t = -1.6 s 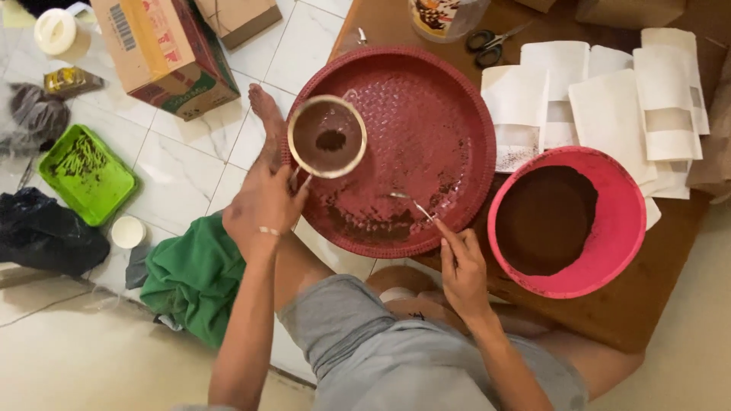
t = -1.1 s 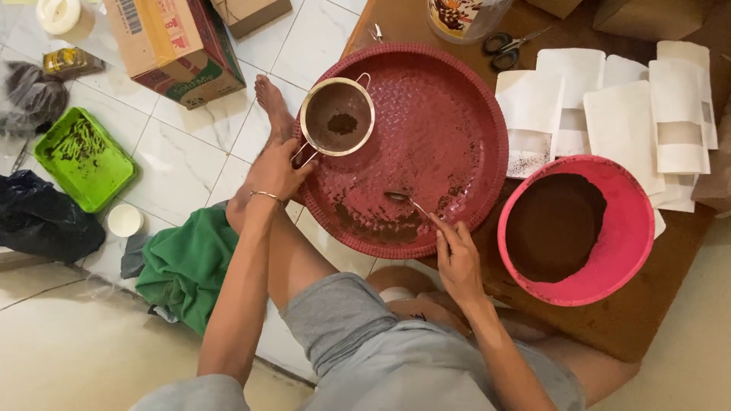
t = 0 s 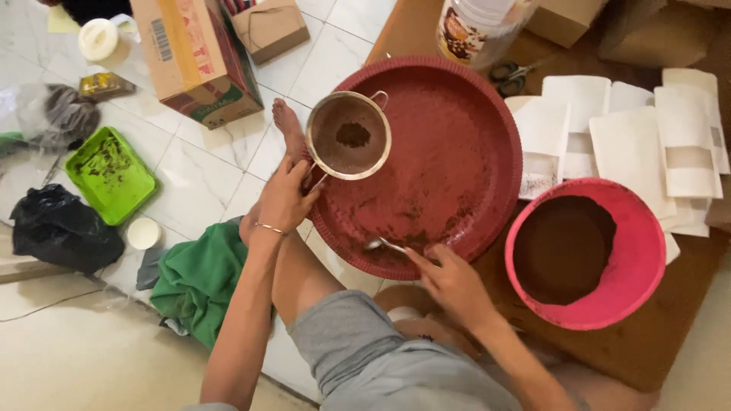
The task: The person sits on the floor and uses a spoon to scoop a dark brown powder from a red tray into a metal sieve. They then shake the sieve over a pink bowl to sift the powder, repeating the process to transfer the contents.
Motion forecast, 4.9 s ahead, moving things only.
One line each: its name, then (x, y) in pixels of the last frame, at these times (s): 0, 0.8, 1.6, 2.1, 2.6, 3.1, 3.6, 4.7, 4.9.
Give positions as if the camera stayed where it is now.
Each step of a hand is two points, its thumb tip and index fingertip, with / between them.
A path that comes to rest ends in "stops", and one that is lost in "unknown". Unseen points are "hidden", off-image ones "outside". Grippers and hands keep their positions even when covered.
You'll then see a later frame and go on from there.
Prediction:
round metal sieve: (348, 136) (347, 141) (351, 137) (352, 138) (357, 138) (351, 132) (356, 134) (344, 140) (363, 174)
metal spoon: (393, 247) (441, 262) (386, 247) (452, 253) (434, 255) (466, 252) (432, 265) (423, 212) (411, 194)
round red woven-pattern tray: (413, 167) (416, 170) (415, 169) (415, 173) (420, 175) (415, 168) (415, 168) (404, 173) (407, 180)
left hand: (323, 192)/(306, 181) (326, 193)/(305, 190) (326, 192)/(307, 184) (328, 191)/(310, 182) (323, 191)/(313, 182) (318, 186)/(312, 169) (322, 187)/(313, 172) (322, 189)/(305, 178) (339, 218)/(321, 206)
right hand: (423, 275)/(405, 252) (464, 286)/(446, 267) (418, 275)/(400, 254) (482, 281)/(463, 262) (463, 292)/(449, 264) (483, 298)/(481, 268) (459, 306)/(452, 276) (459, 244)/(442, 231) (440, 225)/(426, 206)

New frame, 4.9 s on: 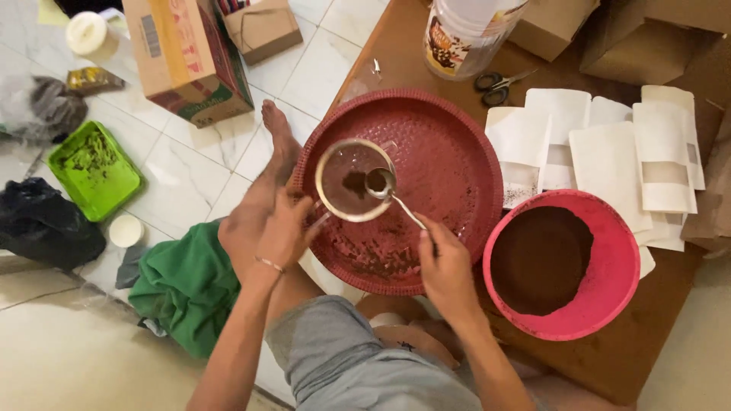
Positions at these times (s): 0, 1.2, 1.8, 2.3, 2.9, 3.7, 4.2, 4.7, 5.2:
round metal sieve: (354, 180) (422, 207) (532, 198) (533, 210) (545, 211) (544, 219) (537, 219) (565, 236) (552, 228)
metal spoon: (399, 202) (401, 254) stops
left hand: (329, 224)/(312, 211) (399, 249)/(394, 224) (528, 237)/(512, 219) (535, 236)/(521, 219) (546, 233)/(539, 216) (548, 231)/(543, 214) (544, 230)/(537, 215) (548, 230)/(548, 216) (524, 227)/(519, 212)
right hand: (425, 234)/(413, 215) (527, 335)/(542, 284) (685, 263)/outside (706, 268)/outside (723, 273)/outside (721, 280)/outside (728, 290)/outside (695, 278)/outside (693, 298)/outside

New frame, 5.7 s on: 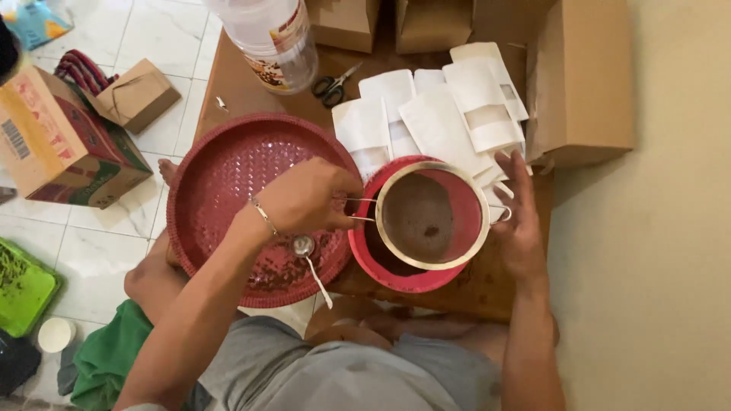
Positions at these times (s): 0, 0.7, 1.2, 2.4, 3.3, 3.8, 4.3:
round metal sieve: (432, 216) (263, 220) (252, 233) (268, 241) stops
left hand: (356, 219)/(350, 206) (250, 281)/(244, 287) (235, 307)/(233, 279) (322, 398)/(330, 374) (330, 395)/(343, 391) (342, 399)/(355, 390) (332, 399)/(364, 398)
right hand: (500, 223)/(518, 147) (310, 366)/(303, 320) (261, 360)/(268, 310) outside (595, 404)/(578, 392) (465, 355)/(460, 333) (372, 401)/(382, 352)

